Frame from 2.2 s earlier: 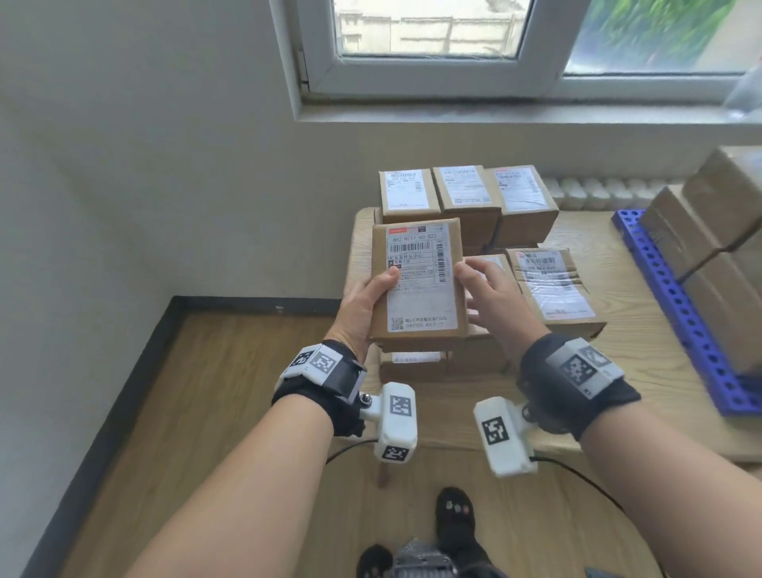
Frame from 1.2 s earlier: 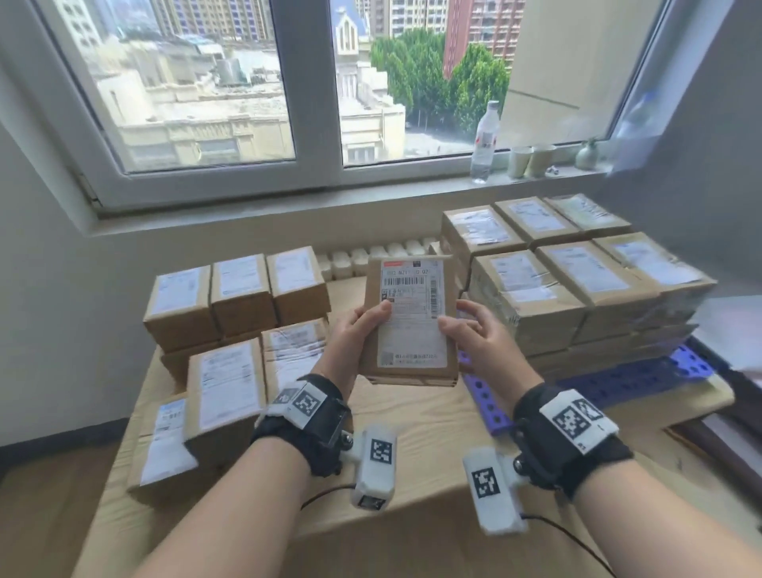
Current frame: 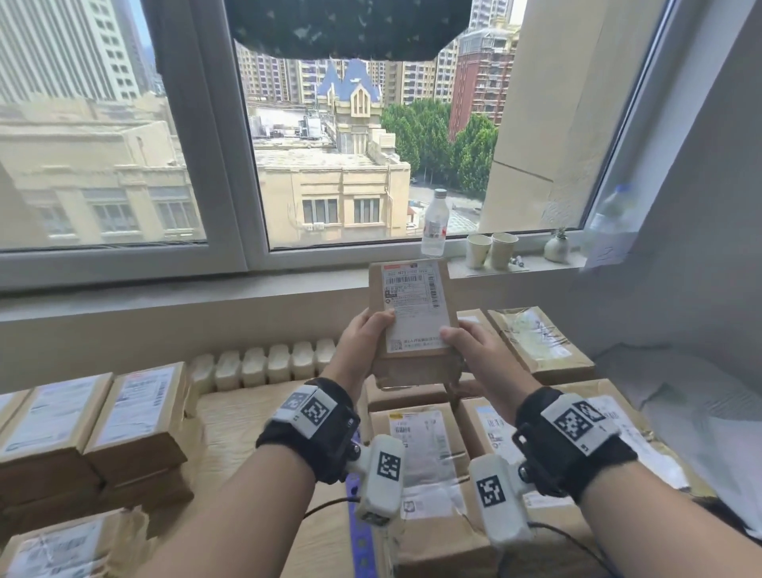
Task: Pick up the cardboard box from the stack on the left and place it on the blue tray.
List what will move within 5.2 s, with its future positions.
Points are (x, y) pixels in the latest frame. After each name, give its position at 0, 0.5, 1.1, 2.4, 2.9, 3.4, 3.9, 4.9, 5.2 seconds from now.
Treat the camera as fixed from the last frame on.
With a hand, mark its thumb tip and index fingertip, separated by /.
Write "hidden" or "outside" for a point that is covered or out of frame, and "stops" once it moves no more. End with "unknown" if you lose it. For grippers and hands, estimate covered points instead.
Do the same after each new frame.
cardboard box with white label: (413, 319) (402, 323) (403, 332) stops
left hand: (389, 315)/(399, 318) (393, 313)/(387, 317) (395, 320)/(389, 327) outside/(62, 562) outside outside outside outside outside
right hand: (441, 328)/(440, 323) (420, 317)/(420, 331) (421, 326)/(426, 339) outside/(159, 553) outside outside outside outside outside

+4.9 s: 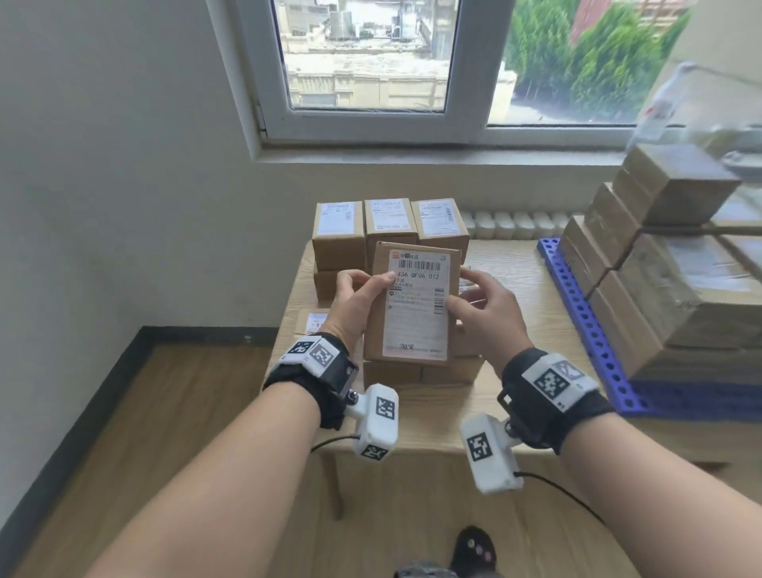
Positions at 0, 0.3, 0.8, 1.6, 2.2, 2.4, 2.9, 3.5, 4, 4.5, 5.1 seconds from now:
cardboard box with white label: (414, 304) (486, 297) (680, 297) outside outside outside (752, 174) (745, 180) (756, 178) stops
left hand: (393, 273)/(376, 278) (468, 264)/(445, 263) (677, 258)/(621, 267) outside outside (743, 101)/(714, 114) (710, 156)/(672, 142) (715, 152)/(676, 140) (704, 159)/(681, 146) (635, 198)/(610, 191) (492, 280)/(470, 267)
right hand: (445, 294)/(452, 268) (529, 280)/(534, 270) (728, 297)/(737, 272) outside outside outside outside/(761, 175) outside (757, 147)/(739, 137) (683, 192)/(657, 192) (536, 279)/(523, 280)

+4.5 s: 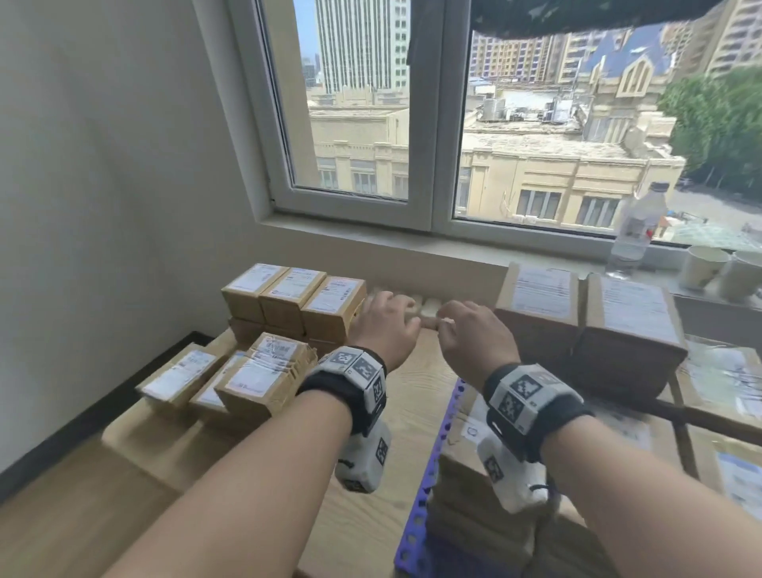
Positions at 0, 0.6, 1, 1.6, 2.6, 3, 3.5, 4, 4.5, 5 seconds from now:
taped cardboard box with wrinkled label: (264, 374) (264, 374) (264, 374) (275, 378) (249, 393) (275, 433) (355, 456) (593, 511) outside outside
left hand: (415, 316)/(411, 303) (242, 358)/(248, 343) (237, 360)/(240, 343) (272, 347)/(263, 348) (246, 360)/(260, 366) (274, 389)/(282, 404) (355, 402)/(367, 417) (571, 432)/(583, 443) outside (698, 294)/(689, 285)
right hand: (445, 321)/(438, 315) (276, 369)/(282, 368) (269, 372)/(288, 359) (291, 354)/(308, 358) (273, 366)/(294, 370) (309, 416)/(346, 410) (388, 447)/(430, 440) (645, 518)/(662, 500) outside outside

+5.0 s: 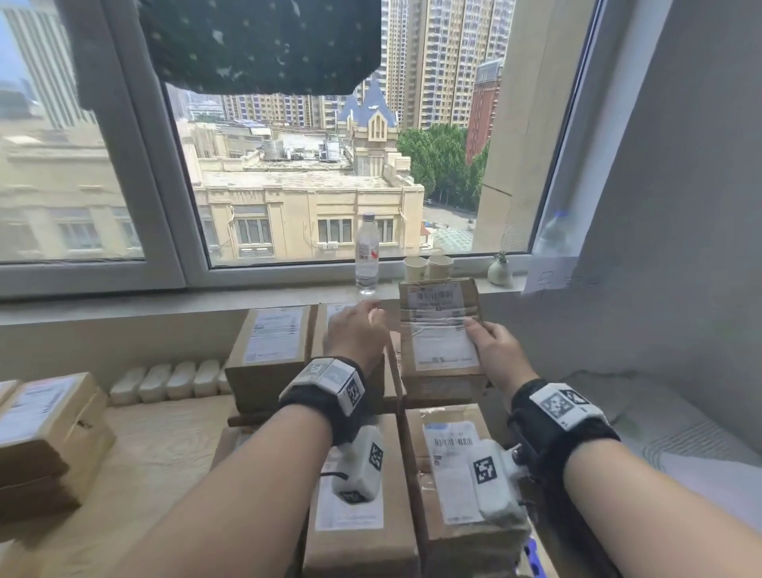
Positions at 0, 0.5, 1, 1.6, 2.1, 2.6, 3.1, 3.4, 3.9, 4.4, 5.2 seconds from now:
taped cardboard box with wrinkled label: (442, 337) (424, 340) stops
left hand: (378, 307)/(377, 299) (381, 315)/(363, 299) (379, 315)/(362, 298) (379, 326)/(366, 306) (328, 399)/(316, 373) (97, 522)/(104, 483) outside outside outside outside outside
right hand: (463, 315)/(469, 323) (435, 312)/(445, 336) (427, 326)/(441, 314) (407, 328)/(407, 310) (363, 403)/(356, 384) (143, 510)/(155, 483) outside outside outside outside outside

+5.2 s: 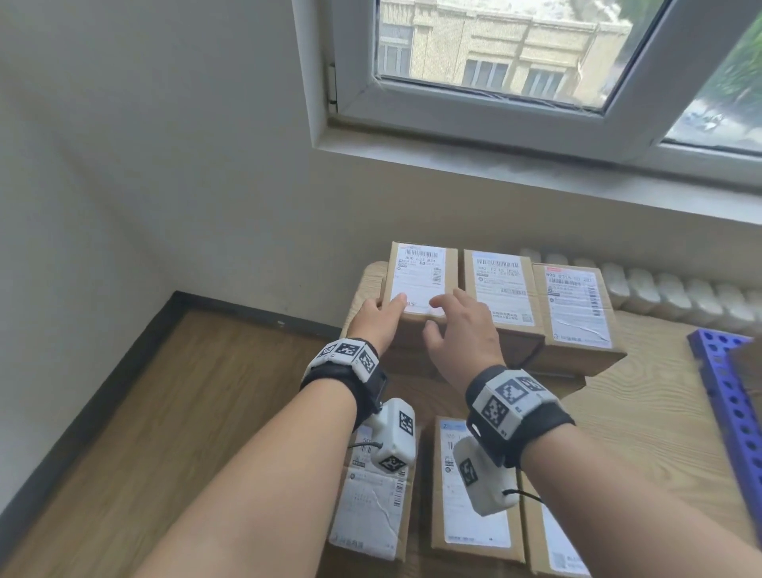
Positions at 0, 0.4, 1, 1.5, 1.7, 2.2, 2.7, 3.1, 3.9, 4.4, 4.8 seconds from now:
cardboard box with white label: (420, 288) (420, 289) (397, 304) (475, 325) (573, 381) outside outside outside outside outside outside
left hand: (403, 294)/(387, 300) (398, 296)/(388, 299) (367, 282)/(372, 303) (451, 302)/(442, 307) (569, 362)/(512, 345) outside outside outside outside outside outside
right hand: (431, 319)/(431, 299) (432, 306)/(440, 286) (424, 305)/(438, 282) (522, 326)/(529, 308) (648, 404)/(643, 377) outside outside outside outside outside outside

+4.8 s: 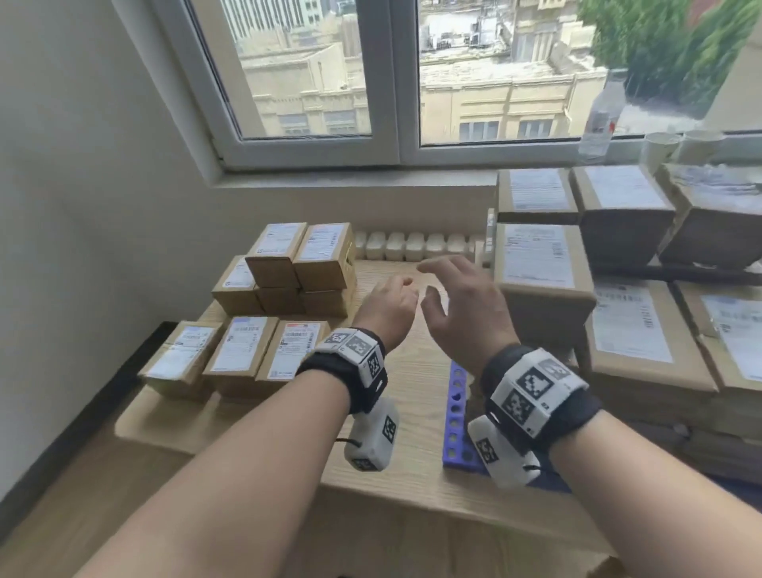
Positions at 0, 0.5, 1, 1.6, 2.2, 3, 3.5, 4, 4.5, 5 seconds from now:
cardboard box with blue-marked label: (275, 253) (275, 253) (275, 253) (275, 253) (274, 247) (236, 267) (265, 299) (346, 308) (594, 328) (732, 247)
left hand: (412, 287)/(413, 280) (281, 324)/(282, 318) (229, 302)/(231, 294) (260, 245)/(256, 247) (263, 242)/(271, 261) (217, 253)/(239, 270) (239, 279)/(273, 290) (322, 283)/(347, 286) (570, 286)/(545, 290) (700, 193)/(683, 231)
right hand: (428, 291)/(418, 270) (305, 330)/(307, 317) (267, 313)/(278, 304) (270, 254)/(284, 241) (277, 251)/(286, 239) (243, 257)/(262, 257) (256, 294)/(304, 284) (330, 314)/(399, 301) (627, 370)/(655, 334) outside/(761, 255)

